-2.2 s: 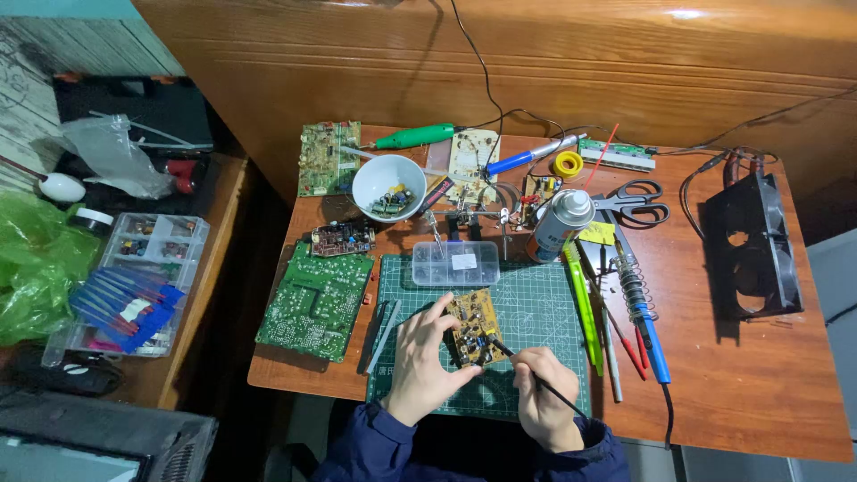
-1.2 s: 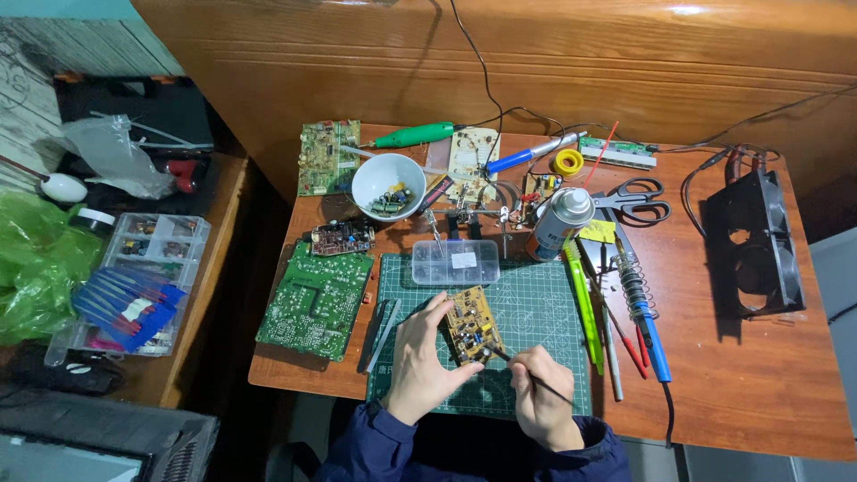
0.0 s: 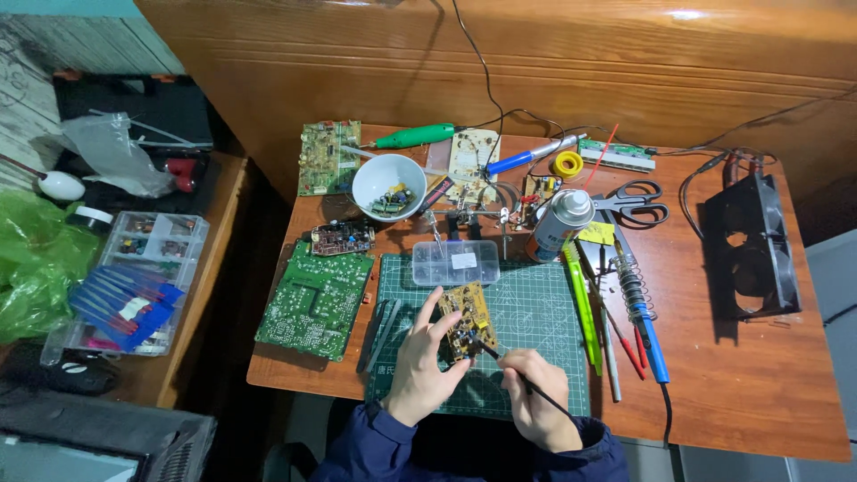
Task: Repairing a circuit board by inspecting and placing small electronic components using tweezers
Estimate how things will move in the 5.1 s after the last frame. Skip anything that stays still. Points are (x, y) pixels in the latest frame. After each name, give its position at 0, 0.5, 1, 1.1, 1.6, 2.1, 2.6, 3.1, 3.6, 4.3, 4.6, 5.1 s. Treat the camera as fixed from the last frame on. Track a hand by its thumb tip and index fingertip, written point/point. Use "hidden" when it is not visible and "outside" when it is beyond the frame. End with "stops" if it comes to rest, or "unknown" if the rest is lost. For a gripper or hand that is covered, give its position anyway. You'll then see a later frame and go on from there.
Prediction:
small yellow-brown circuit board: (467, 321) (467, 321) (467, 322) (467, 322) (468, 322) (469, 324) (473, 329) (481, 334) stops
thin black brush: (526, 382) (529, 383) (526, 384) (527, 382) (520, 390) (528, 389) (541, 366) (539, 380) (526, 379) stops
left hand: (469, 358)/(458, 314) (466, 357)/(462, 319) (467, 359)/(461, 317) (468, 360)/(460, 318) (480, 357)/(457, 313) (481, 358)/(457, 313) (486, 370)/(449, 328) (493, 379)/(461, 338) (472, 351)/(454, 326) (474, 348)/(467, 329) stops
right hand: (510, 370)/(498, 367) (518, 378)/(503, 367) (512, 372)/(495, 369) (516, 376)/(500, 370) (502, 380)/(486, 369) (512, 381)/(497, 380) (527, 352)/(515, 341) (514, 360)/(520, 353) (510, 364)/(514, 362) stops

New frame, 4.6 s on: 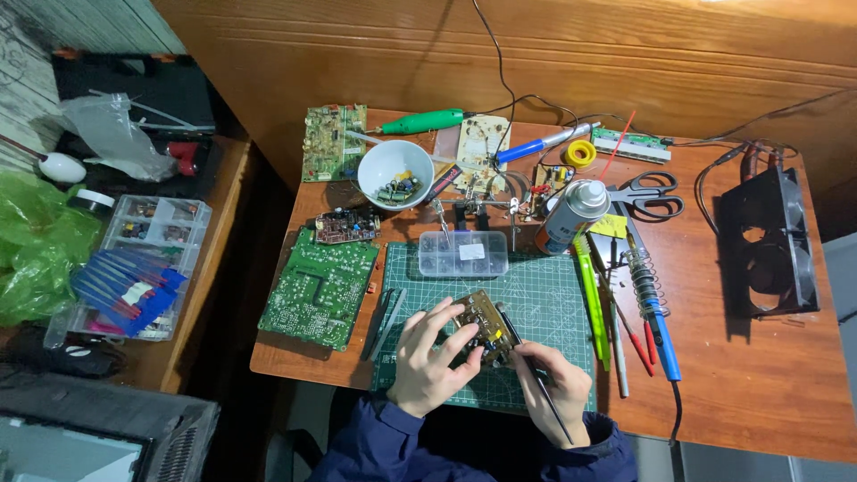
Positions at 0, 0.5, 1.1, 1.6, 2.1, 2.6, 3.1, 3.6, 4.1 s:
small yellow-brown circuit board: (485, 328) (483, 331) (481, 332) (484, 331) (494, 336) (505, 342) (495, 356) (478, 330) (479, 331)
thin black brush: (536, 375) (534, 375) (530, 376) (538, 371) (562, 361) (570, 350) (554, 352) (544, 386) (539, 388)
left hand: (477, 342)/(474, 328) (478, 341)/(472, 327) (473, 345)/(473, 329) (476, 344)/(472, 327) (473, 346)/(470, 328) (494, 373)/(489, 314) (494, 385)/(491, 324) (488, 355)/(463, 303) (485, 348)/(468, 306)
right hand: (515, 356)/(519, 349) (515, 357)/(517, 352) (510, 357)/(512, 351) (515, 355)/(518, 346) (525, 345)/(526, 337) (548, 338)/(539, 327) (537, 339)/(528, 325) (523, 369)/(507, 353) (513, 368)/(495, 356)

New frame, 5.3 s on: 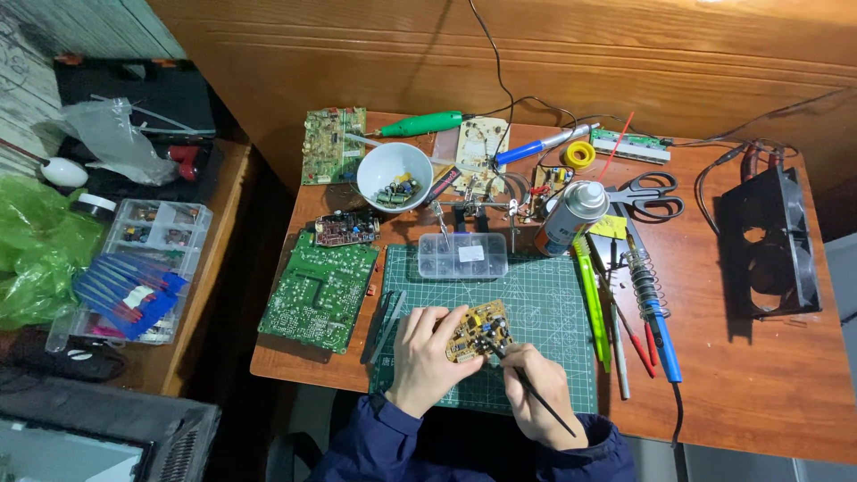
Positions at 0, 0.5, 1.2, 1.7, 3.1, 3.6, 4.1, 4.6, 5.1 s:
thin black brush: (533, 390) (543, 395) (538, 387) (545, 388) (547, 379) stops
right hand: (508, 367)/(504, 366) (522, 375)/(512, 375) (513, 367)/(509, 372) (524, 365)/(512, 365) stops

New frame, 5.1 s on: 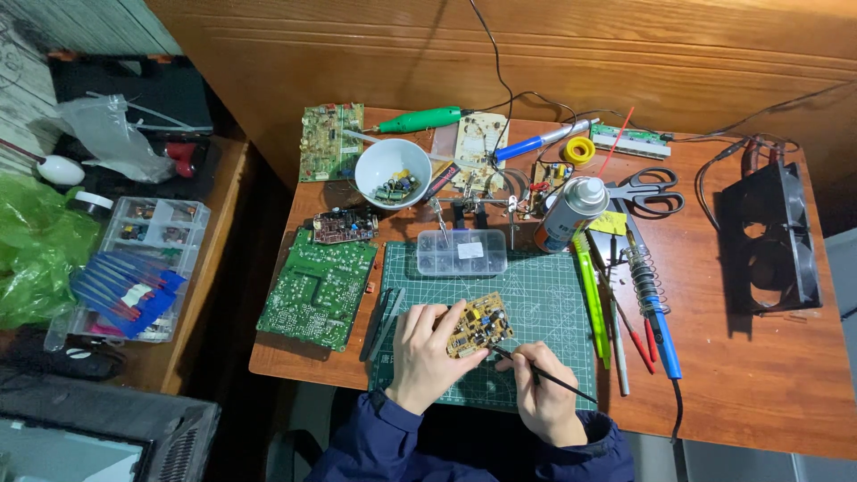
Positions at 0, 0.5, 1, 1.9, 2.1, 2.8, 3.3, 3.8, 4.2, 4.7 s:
thin black brush: (544, 374) (544, 370) (552, 379) (541, 382) (546, 383) (552, 378) (554, 376) (533, 338) stops
right hand: (520, 358)/(511, 358) (519, 353)/(512, 353) (528, 359)/(519, 360) (515, 360)/(506, 365) (520, 364)/(511, 374) (529, 357)/(515, 365) (534, 355)/(521, 365) (510, 347)/(503, 334) (511, 345)/(526, 363) (511, 344)/(511, 350)

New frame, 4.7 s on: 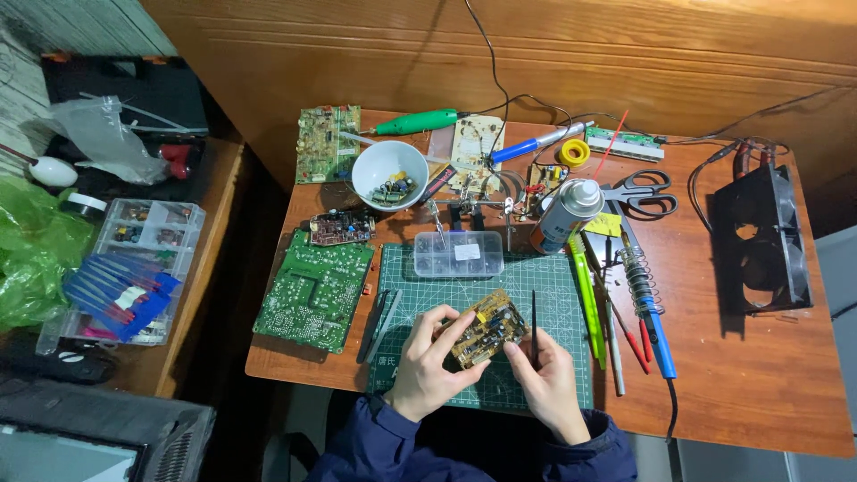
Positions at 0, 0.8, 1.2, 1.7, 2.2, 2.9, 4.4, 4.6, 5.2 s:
small yellow-brown circuit board: (486, 329) (489, 327) (486, 348) (469, 332) (467, 331) (467, 331) (465, 327) (463, 325) (455, 325)
thin black brush: (534, 336) (544, 334) (539, 333) (557, 359) (562, 365) (554, 371) (557, 389) (558, 390) (553, 378)
left hand: (484, 357)/(470, 312) (493, 365)/(469, 312) (478, 345)/(473, 302) (458, 327)/(447, 286) (458, 325)/(445, 288) (457, 323)/(443, 287) (455, 325)/(440, 289) (453, 323)/(436, 288) (436, 317)/(432, 287)
right hand: (507, 345)/(508, 351) (517, 339)/(514, 341) (514, 341)/(508, 336) (554, 354)/(536, 345) (558, 356)/(535, 354) (549, 362)/(529, 354) (552, 378)/(527, 381) (554, 380)/(530, 382) (548, 368)/(533, 359)

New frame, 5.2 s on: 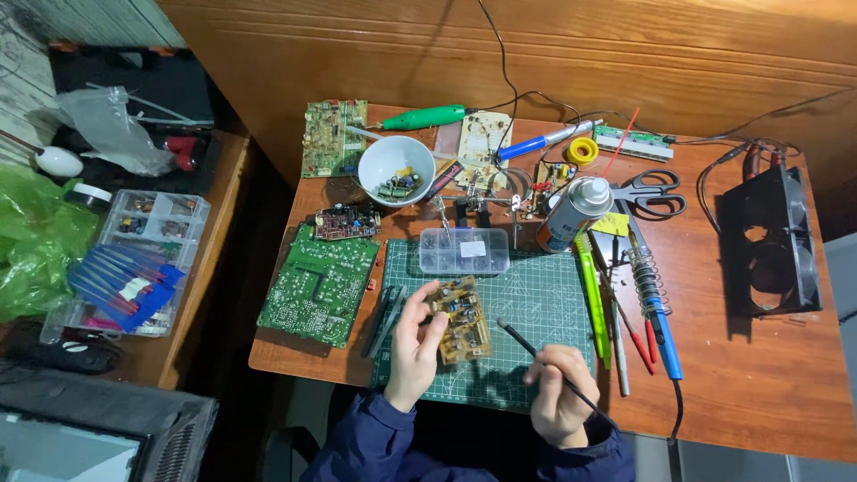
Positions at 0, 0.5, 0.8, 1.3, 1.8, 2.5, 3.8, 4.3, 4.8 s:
small yellow-brown circuit board: (461, 321) (449, 329) (451, 329) (449, 330) (448, 332) (454, 324) (472, 336) stops
thin black brush: (558, 376) (523, 353) (523, 353) (519, 345) (510, 343) (507, 345) (497, 299) stops
left hand: (441, 313)/(438, 283) (426, 309)/(438, 285) (429, 310)/(441, 285) (448, 320)/(447, 287) (449, 328)/(449, 290) (459, 337)/(452, 287) (475, 357)/(477, 305) stops
right hand: (554, 367)/(538, 357) (513, 349)/(505, 342) (511, 349)/(505, 341) (517, 345)/(505, 329) (514, 344)/(502, 330) (517, 345)/(498, 332) (490, 342)/(501, 320) (488, 344)/(501, 328) (490, 345)/(492, 341)

